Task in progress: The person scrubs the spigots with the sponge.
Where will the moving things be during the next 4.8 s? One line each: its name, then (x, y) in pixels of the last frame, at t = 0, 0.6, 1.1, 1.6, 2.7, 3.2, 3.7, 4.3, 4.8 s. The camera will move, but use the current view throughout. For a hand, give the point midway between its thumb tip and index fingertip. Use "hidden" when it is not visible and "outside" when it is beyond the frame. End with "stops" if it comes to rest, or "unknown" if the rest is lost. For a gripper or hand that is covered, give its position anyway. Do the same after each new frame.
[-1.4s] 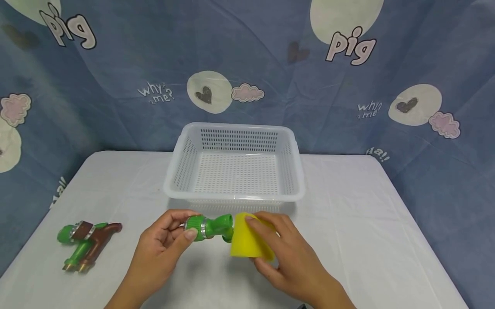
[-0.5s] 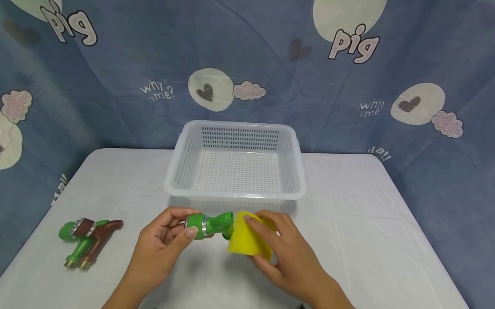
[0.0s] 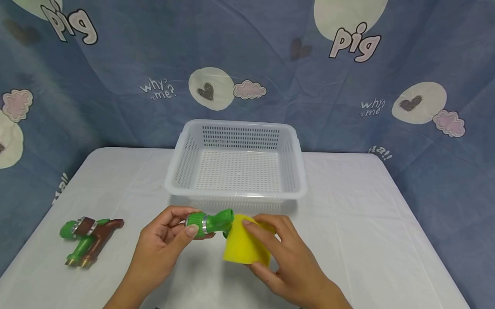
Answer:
green spigot: (212, 223) (212, 225) (211, 226) (216, 229) stops
yellow sponge: (247, 240) (254, 231) (250, 236) (251, 237) (262, 227) (260, 231) (257, 232) stops
right hand: (240, 240) (246, 231) (243, 235) (243, 235) (248, 227) (246, 230) (247, 231) stops

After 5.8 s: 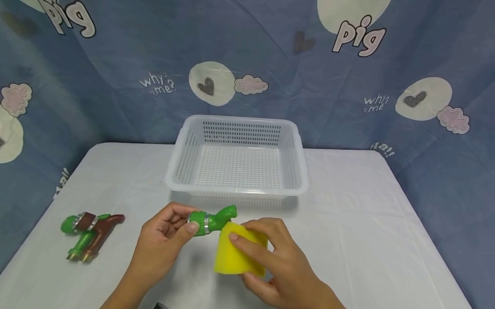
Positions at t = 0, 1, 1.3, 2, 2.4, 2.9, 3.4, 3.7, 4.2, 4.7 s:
yellow sponge: (241, 250) (237, 257) (242, 262) (251, 240) (252, 234) (258, 229) stops
right hand: (230, 252) (224, 260) (230, 261) (240, 240) (241, 234) (246, 231) stops

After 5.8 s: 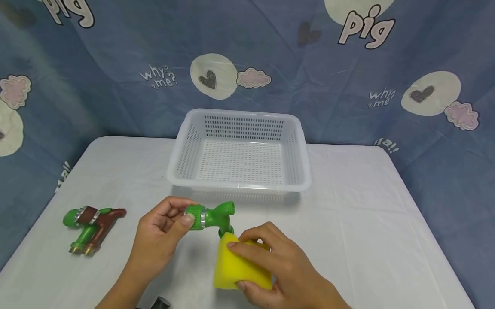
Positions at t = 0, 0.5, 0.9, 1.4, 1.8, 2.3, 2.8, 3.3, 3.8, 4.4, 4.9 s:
green spigot: (212, 218) (211, 217) (213, 221) (222, 238) (227, 245) (220, 233) (212, 217) (210, 212) (210, 212) (216, 212) (239, 180)
yellow sponge: (241, 263) (253, 247) (257, 238) (260, 226) (253, 234) (261, 233) (252, 241) (241, 251) (236, 257) (243, 258) (290, 232)
left hand: (188, 210) (187, 208) (189, 212) (201, 225) (206, 230) (198, 220) (188, 207) (187, 205) (188, 205) (193, 206) (218, 175)
right hand: (227, 262) (240, 246) (244, 239) (246, 229) (240, 237) (248, 235) (239, 242) (229, 253) (225, 259) (230, 258) (281, 232)

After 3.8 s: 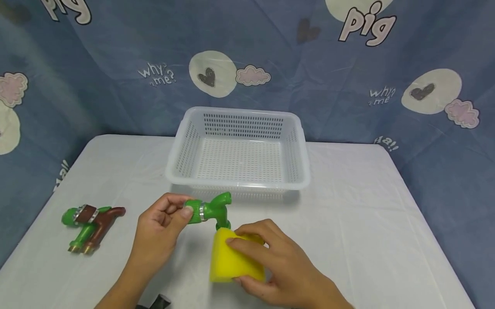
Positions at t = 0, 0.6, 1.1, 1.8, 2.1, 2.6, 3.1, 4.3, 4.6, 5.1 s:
green spigot: (210, 211) (215, 212) (239, 179) (279, 165) (278, 167) (276, 170) (272, 171) stops
yellow sponge: (236, 257) (242, 257) (290, 231) (324, 219) (331, 216) (327, 216) (328, 219) (320, 222) (312, 221) (273, 233)
brown spigot: (101, 221) (101, 221) (101, 221) (101, 221) (101, 221) (101, 221) (101, 221) (109, 226) (157, 230) (218, 241)
left hand: (187, 204) (192, 205) (218, 174) (265, 160) (261, 164) (259, 169) (212, 157) (92, 224) (146, 228) (206, 241)
right hand: (224, 258) (230, 257) (281, 231) (316, 219) (325, 216) (323, 215) (324, 218) (313, 223) (304, 224) (267, 235)

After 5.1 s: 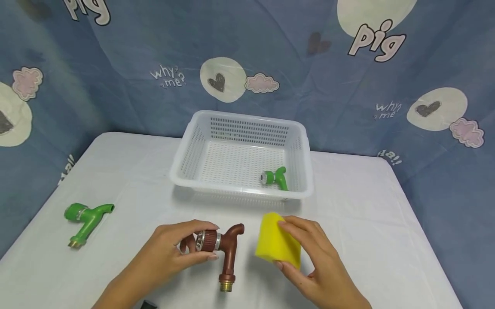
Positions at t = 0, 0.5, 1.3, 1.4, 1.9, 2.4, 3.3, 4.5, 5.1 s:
yellow sponge: (278, 240) (272, 242) (267, 248) (269, 246) (272, 244) (269, 246) (273, 243) (285, 233) (258, 258)
brown spigot: (223, 245) (235, 246) (235, 240) (235, 239) (235, 241) (235, 242) (236, 242) (239, 245) (232, 241)
left hand: (210, 244) (219, 243) (220, 237) (219, 238) (220, 237) stops
right hand: (271, 241) (261, 245) (256, 250) (258, 248) (261, 247) (259, 249) (261, 247) (270, 235) (247, 264)

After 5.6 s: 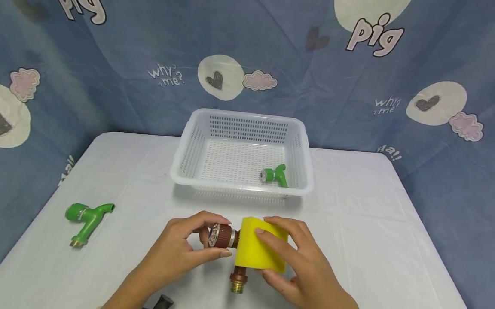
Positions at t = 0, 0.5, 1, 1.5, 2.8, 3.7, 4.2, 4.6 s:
yellow sponge: (261, 245) (265, 243) (260, 247) (266, 239) (253, 261) (265, 245) (258, 249) (268, 233)
right hand: (251, 247) (257, 245) (252, 247) (260, 240) (243, 262) (256, 248) (247, 251) (259, 235)

